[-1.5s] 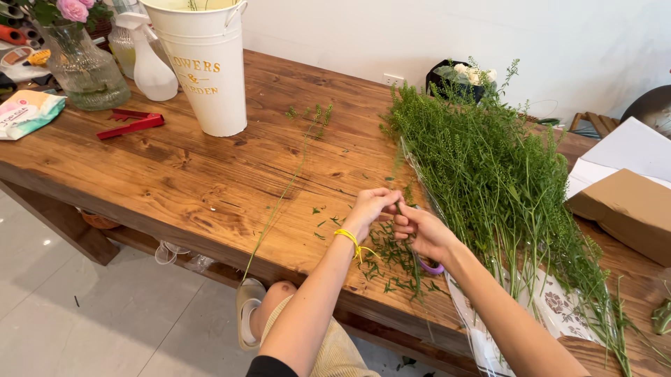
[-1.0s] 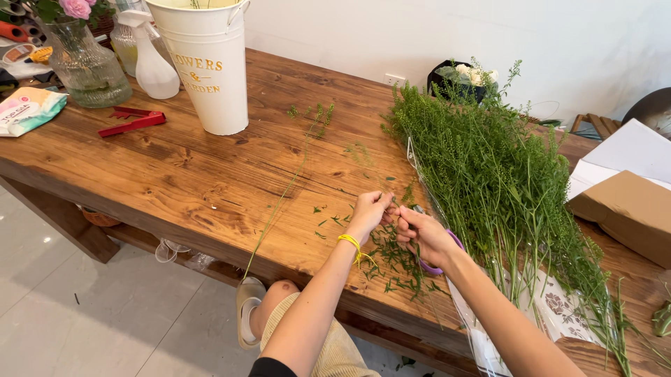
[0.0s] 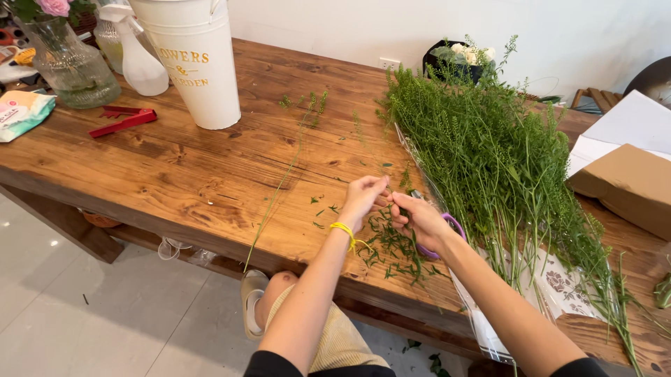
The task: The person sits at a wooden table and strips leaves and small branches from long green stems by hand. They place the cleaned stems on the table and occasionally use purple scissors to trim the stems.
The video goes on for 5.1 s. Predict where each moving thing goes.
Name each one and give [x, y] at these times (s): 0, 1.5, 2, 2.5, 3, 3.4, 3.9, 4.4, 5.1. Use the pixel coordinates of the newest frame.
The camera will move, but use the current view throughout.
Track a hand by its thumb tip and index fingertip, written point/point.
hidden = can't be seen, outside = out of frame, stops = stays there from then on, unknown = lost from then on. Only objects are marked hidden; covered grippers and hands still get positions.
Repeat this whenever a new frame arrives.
thin green stem: [386, 193] [380, 190] [245, 121] [174, 178] [181, 168] stops
thin green stem: hidden hidden hidden hidden hidden hidden [470, 190] [388, 190] [362, 187]
left hand: [390, 178]/[389, 183] [384, 184]/[390, 188] [243, 139]/[244, 142] [191, 196]/[192, 205] [239, 177]/[235, 173] [293, 165]/[296, 161] [324, 176]/[328, 175] [378, 161]/[380, 160] [351, 167]/[348, 164]
right hand: [394, 194]/[389, 200] [385, 201]/[381, 210] [353, 223]/[352, 213] [342, 233]/[345, 225] [334, 237]/[342, 226] [448, 193]/[445, 190] [464, 190]/[465, 192] [389, 199]/[384, 199] [382, 199]/[379, 214]

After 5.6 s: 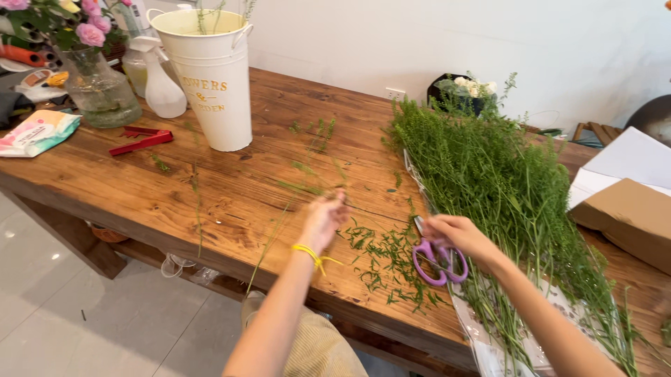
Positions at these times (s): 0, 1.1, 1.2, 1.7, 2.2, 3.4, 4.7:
thin green stem: [341, 195] [380, 216] [378, 216] [373, 217] [372, 223] [363, 229] [366, 232]
left hand: [342, 195]/[343, 192] [352, 195]/[360, 189] [358, 200]/[367, 191] [373, 202]/[371, 206] [335, 190]/[334, 195] [362, 199]/[364, 205] [370, 197]/[364, 199]
right hand: [432, 221]/[423, 229] [392, 213]/[398, 208] [391, 212]/[393, 211] [371, 207]/[365, 211] [375, 225]/[372, 223] [352, 214]/[350, 217] [372, 213]/[362, 217]

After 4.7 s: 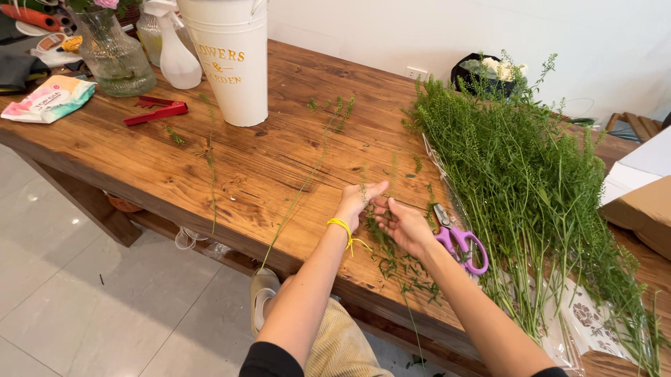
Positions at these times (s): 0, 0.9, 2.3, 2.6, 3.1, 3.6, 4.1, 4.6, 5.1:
thin green stem: [384, 218] [390, 219] [393, 210] [389, 209] [397, 202] [402, 203] stops
left hand: [390, 182]/[383, 184] [343, 169]/[354, 184] [363, 175]/[352, 173] [381, 183]/[373, 186] [391, 192]/[384, 192] [392, 195]/[384, 192] [380, 188]/[378, 184] [378, 185]/[376, 190] [381, 179]/[379, 178]
right hand: [391, 199]/[380, 202] [401, 211]/[391, 209] [394, 213]/[388, 212] [391, 211]/[384, 211] [394, 215]/[388, 214] [402, 219]/[394, 218] [403, 220]/[395, 219] [405, 221]/[397, 219] [408, 219]/[401, 216]

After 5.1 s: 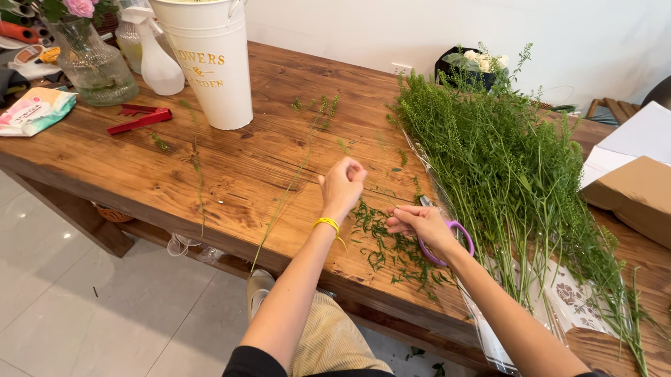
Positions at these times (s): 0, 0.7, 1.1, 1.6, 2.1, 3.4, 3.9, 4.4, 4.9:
thin green stem: [390, 197] [388, 195] [389, 195] [391, 197] [392, 196] [393, 195] [395, 197] [383, 194] [377, 192]
left hand: [367, 174]/[365, 173] [371, 183]/[367, 183] [361, 175]/[358, 175] [378, 189]/[381, 182] [379, 192]/[375, 189] [379, 181]/[375, 176] [394, 178]/[383, 181] [383, 178]/[373, 168] [332, 160]/[340, 170]
right hand: [395, 212]/[389, 209] [389, 209]/[387, 201] [392, 214]/[389, 207] [394, 216]/[388, 209] [395, 211]/[390, 206] [394, 206]/[390, 201] [391, 205]/[386, 199] [393, 198]/[382, 200] [409, 201]/[397, 202]

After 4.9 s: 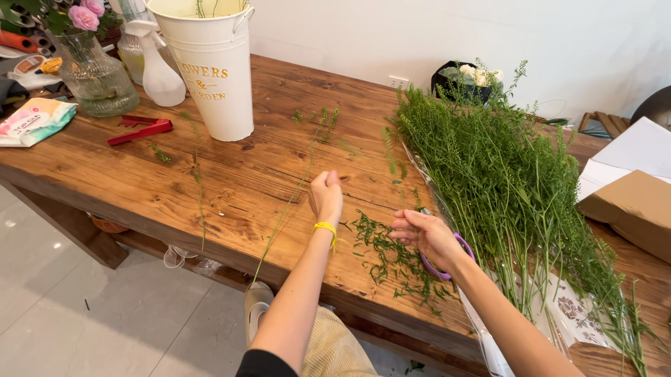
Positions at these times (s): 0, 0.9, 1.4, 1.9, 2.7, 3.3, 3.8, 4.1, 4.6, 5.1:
thin green stem: [198, 178] [198, 178] [198, 178] [198, 178] [201, 188] [309, 191] [323, 190] [231, 178] [192, 185] [220, 181]
thin green stem: [377, 205] [365, 200] [386, 216] [211, 172] [206, 179] [323, 176] [336, 178] [235, 167] [189, 178] [215, 169]
left hand: [333, 173]/[340, 183] [309, 163]/[317, 177] [402, 225]/[399, 230] [219, 194]/[226, 200] [201, 213]/[193, 213] [306, 204]/[307, 209] [312, 204]/[312, 208] [230, 200]/[233, 201] [196, 194]/[198, 194] [221, 193]/[203, 193]
right hand: [409, 214]/[397, 215] [431, 202]/[420, 200] [410, 165]/[400, 161] [333, 219]/[325, 218] [332, 222]/[324, 221] [351, 169]/[342, 168] [391, 175]/[385, 175] [388, 188]/[389, 190] [336, 211]/[335, 202] [368, 216]/[368, 214]

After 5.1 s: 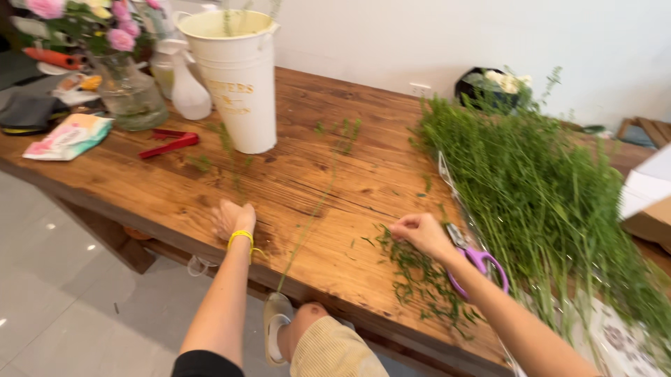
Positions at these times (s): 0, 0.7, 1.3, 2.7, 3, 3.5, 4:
leafy branched green stem: hidden hidden [537, 228] [399, 222] [376, 213] [363, 205] [402, 235]
left hand: [243, 205]/[226, 205] [396, 239]/[394, 233] [396, 241]/[393, 238] [404, 207]/[400, 208] [363, 189]/[368, 190] [364, 190]/[367, 191] [412, 227]/[413, 226]
right hand: [392, 231]/[391, 228] [506, 261]/[508, 261] [530, 225]/[526, 229] [406, 225]/[395, 233] [425, 256]/[417, 270] [513, 251]/[506, 249] [434, 238]/[431, 231]

